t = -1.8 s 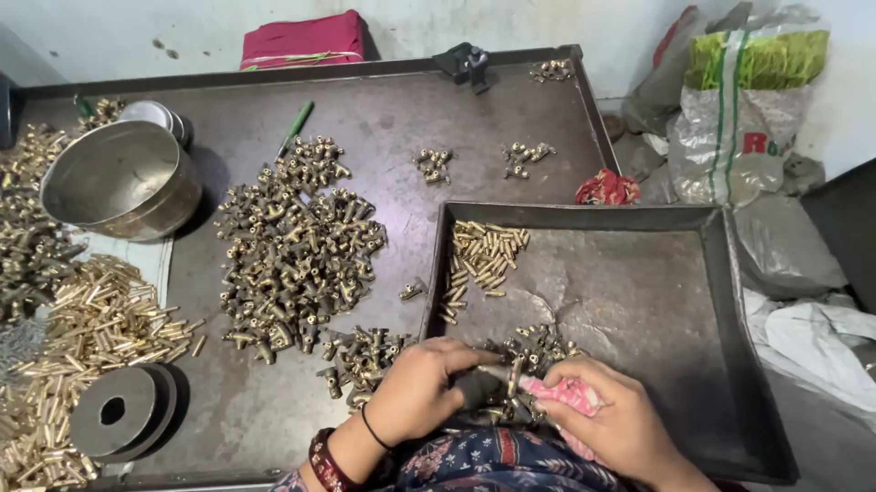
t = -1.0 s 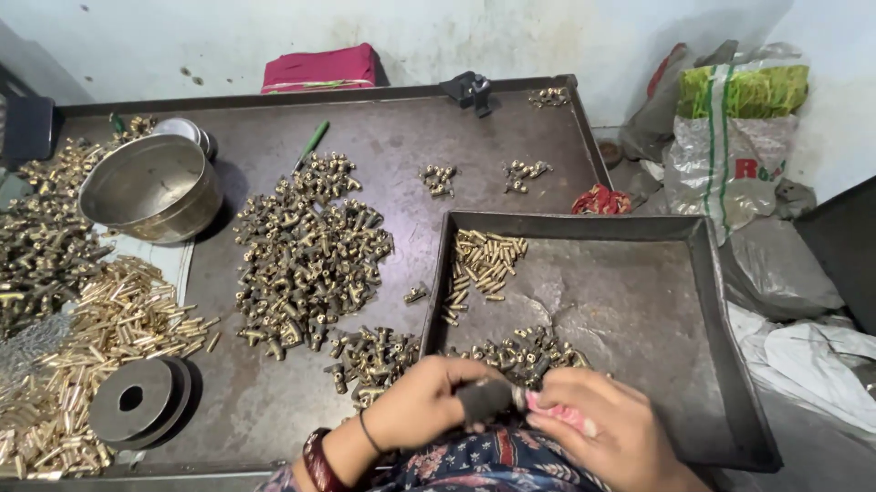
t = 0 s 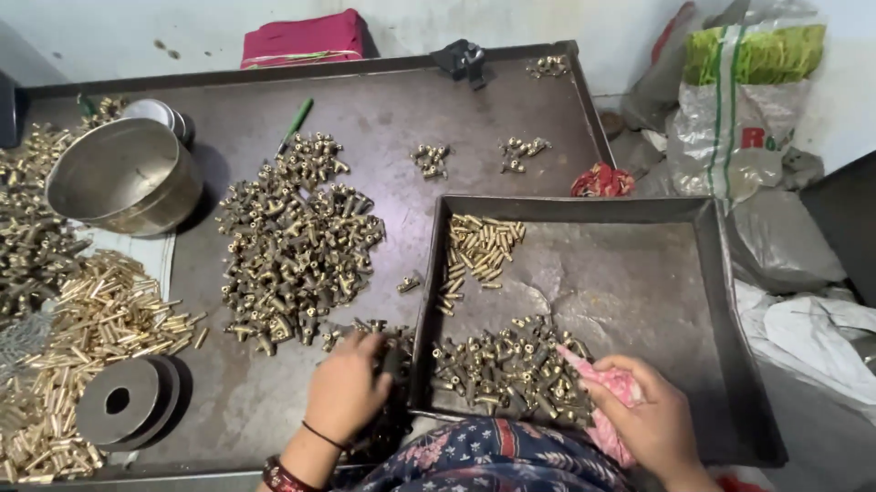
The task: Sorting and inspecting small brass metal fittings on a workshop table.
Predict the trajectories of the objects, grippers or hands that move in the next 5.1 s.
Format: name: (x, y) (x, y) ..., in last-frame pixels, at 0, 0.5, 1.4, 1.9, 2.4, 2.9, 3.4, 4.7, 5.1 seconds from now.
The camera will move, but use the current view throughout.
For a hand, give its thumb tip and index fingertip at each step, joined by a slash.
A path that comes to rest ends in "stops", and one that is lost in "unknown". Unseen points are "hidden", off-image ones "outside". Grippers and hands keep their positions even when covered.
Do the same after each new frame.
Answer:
pink patterned cloth: (612, 396) (611, 399) (586, 419) (574, 408) (580, 402) (599, 368) (597, 377) (588, 400) (580, 401)
left hand: (388, 385)/(388, 346) (463, 372)/(472, 345) (501, 380)/(511, 361) (497, 385)/(516, 355) (500, 393)/(515, 349) (385, 373)/(386, 344) (473, 347)/(486, 327) (521, 396)/(531, 386) (499, 384)/(504, 373)
right hand: (589, 388)/(600, 370) (587, 393)/(599, 370) (554, 420)/(565, 397) (549, 416)/(560, 393) (552, 408)/(550, 385) (579, 363)/(581, 345) (574, 374)/(577, 355) (564, 394)/(560, 378) (549, 403)/(555, 385)

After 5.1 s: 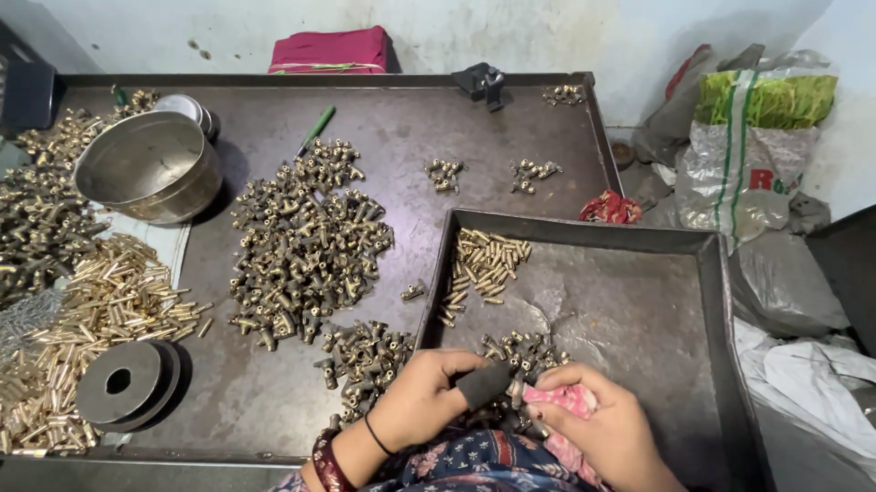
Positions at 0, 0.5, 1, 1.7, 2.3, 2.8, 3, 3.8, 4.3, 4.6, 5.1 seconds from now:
pink patterned cloth: (567, 409) (583, 390) (587, 401) (579, 404) (565, 416) (562, 415) (572, 411) (581, 411) stops
brass tee fitting: hidden hidden hidden (517, 363) (519, 404) (513, 403) (425, 341) hidden hidden hidden hidden
brass tee fitting: hidden hidden hidden hidden hidden hidden hidden hidden (521, 338) (513, 345) (521, 363)
left hand: (489, 385)/(494, 376) (386, 381)/(389, 354) (497, 342)/(500, 335) (504, 374)/(508, 351) (498, 398)/(509, 387) (483, 411)/(499, 399) (415, 361)/(428, 327) (485, 357)/(484, 354) (497, 358)/(505, 338) (500, 349)/(511, 347) (497, 360)/(510, 353)
right hand: (536, 409)/(543, 392) (567, 383)/(566, 368) (567, 396)/(570, 380) (554, 399)/(560, 381) (542, 427)/(543, 407) (540, 420)/(541, 403) (551, 409)/(553, 392) (562, 407)/(566, 390) (565, 406)/(568, 387) (562, 406)/(563, 387) (562, 402)/(562, 381)

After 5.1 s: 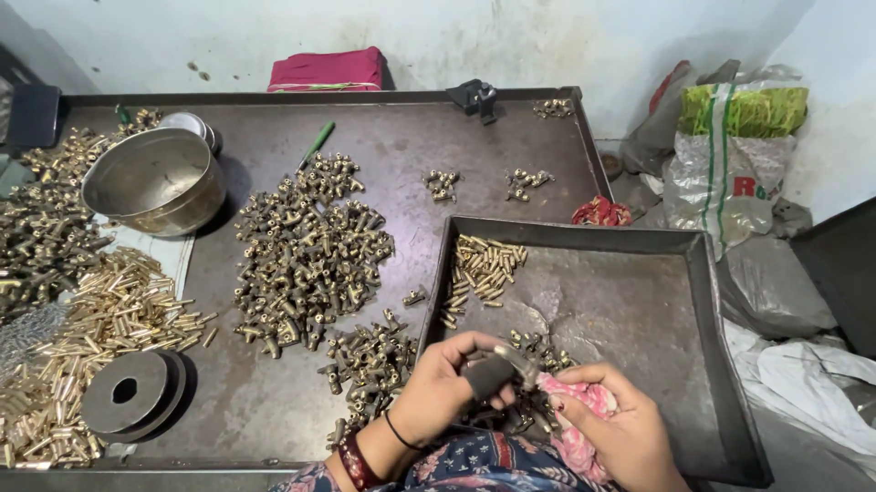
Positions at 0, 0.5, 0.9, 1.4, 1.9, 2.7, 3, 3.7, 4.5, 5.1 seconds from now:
pink patterned cloth: (580, 407) (564, 411) (548, 416) (555, 417) (562, 411) (572, 415) (577, 407) (579, 408) (559, 418) (546, 431)
brass tee fitting: (520, 366) (522, 388) (507, 399) (509, 400) hidden hidden hidden hidden hidden hidden
brass tee fitting: hidden hidden hidden hidden hidden hidden (496, 337) (520, 363) (504, 387) (506, 411)
left hand: (498, 363)/(510, 355) (504, 384)/(520, 359) (493, 387)/(497, 396) (490, 378)/(479, 417) (407, 377)/(425, 337) (460, 355)/(458, 349) (467, 346)/(491, 328) (502, 405)/(517, 423) (470, 353)/(496, 364) (484, 406)/(499, 404)
right hand: (561, 404)/(560, 384) (540, 410)/(541, 396) (531, 422)/(530, 400) (532, 421)/(537, 404) (540, 416)/(544, 398) (551, 416)/(554, 400) (555, 407)/(556, 384) (556, 404)/(560, 380) (538, 423)/(539, 402) (528, 438)/(526, 412)

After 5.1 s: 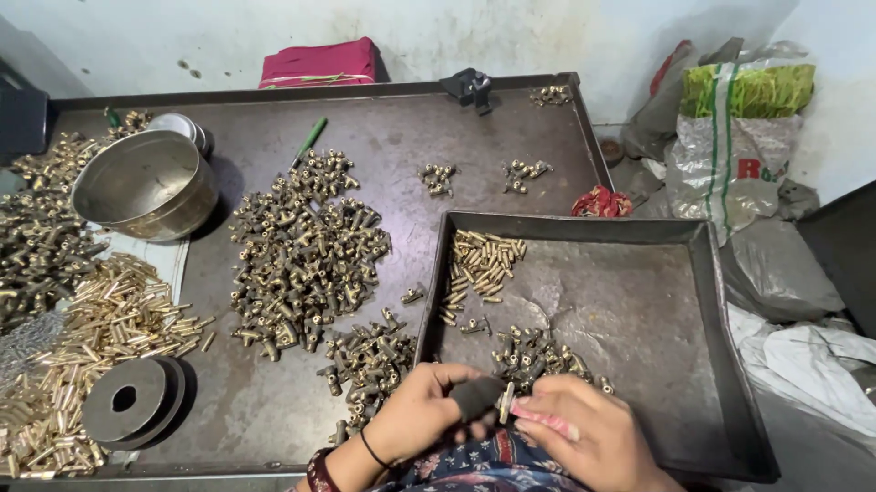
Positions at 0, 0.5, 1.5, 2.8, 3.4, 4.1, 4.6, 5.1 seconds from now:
pink patterned cloth: (546, 421) (575, 398) (582, 386) (558, 415) (560, 415) (580, 401) (591, 407) (581, 399)
brass tee fitting: hidden hidden (506, 344) (516, 399) (516, 396) hidden hidden hidden
left hand: (483, 397)/(499, 395) (405, 370)/(422, 338) (475, 363)/(498, 339) (496, 385)/(502, 401) (491, 394)/(504, 400) (388, 366)/(390, 329) (453, 351)/(447, 351) (488, 379)/(498, 354)
right hand: (527, 428)/(526, 403) (555, 397)/(553, 377) (562, 384)/(561, 366) (541, 425)/(541, 403) (540, 421)/(542, 398) (561, 402)/(572, 379) (573, 409)/(577, 389) (562, 403)/(564, 381)

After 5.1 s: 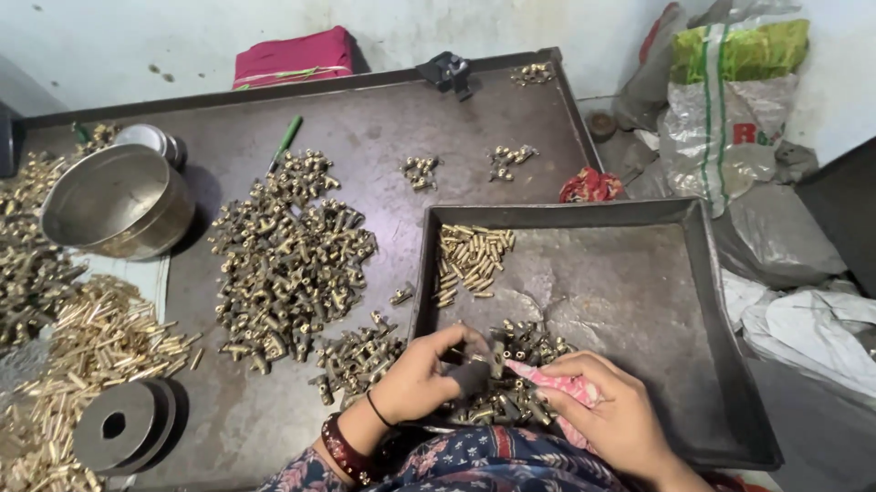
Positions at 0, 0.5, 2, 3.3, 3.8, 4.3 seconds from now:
pink patterned cloth: (567, 391) (545, 410) (582, 427) (628, 403) (540, 430) (422, 399)
brass tee fitting: (495, 359) (498, 402) hidden hidden hidden hidden
brass tee fitting: hidden hidden hidden (520, 342) (455, 374) hidden
left hand: (472, 378)/(482, 351) (485, 403)/(489, 382) (376, 388)/(381, 359) (493, 347)/(512, 324) (438, 371)/(450, 382) (394, 387)/(408, 385)
right hand: (548, 396)/(549, 373) (525, 422)/(525, 398) (573, 455)/(562, 414) (616, 421)/(623, 364) (565, 451)/(574, 455) (424, 420)/(426, 369)

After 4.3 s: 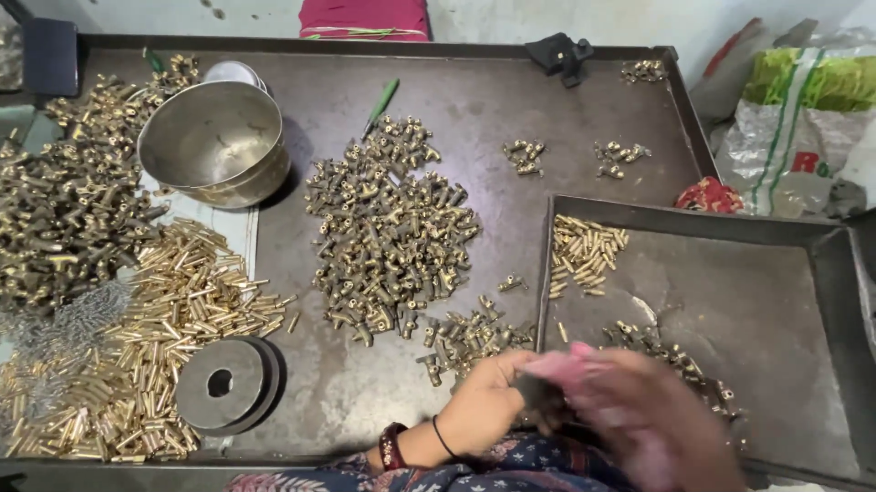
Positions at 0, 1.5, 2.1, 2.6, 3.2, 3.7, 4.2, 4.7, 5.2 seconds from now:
pink patterned cloth: (595, 396) (636, 390) (638, 393) (641, 389) (643, 388) (654, 383) (595, 420) (651, 379) (629, 390)
left hand: (547, 379)/(560, 378) (525, 257)/(517, 249) (513, 291)/(504, 281) (469, 283)/(481, 257) (545, 287)/(555, 282) (586, 340)/(597, 330) (570, 409)/(573, 414) (445, 308)/(460, 292) (426, 313)/(422, 310)
right hand: (597, 419)/(600, 366) (633, 397)/(638, 374) (631, 398)/(646, 378) (634, 394)/(651, 374) (632, 393)/(646, 374) (662, 386)/(664, 373) (598, 423)/(588, 415) (654, 379)/(651, 367) (624, 397)/(631, 372)

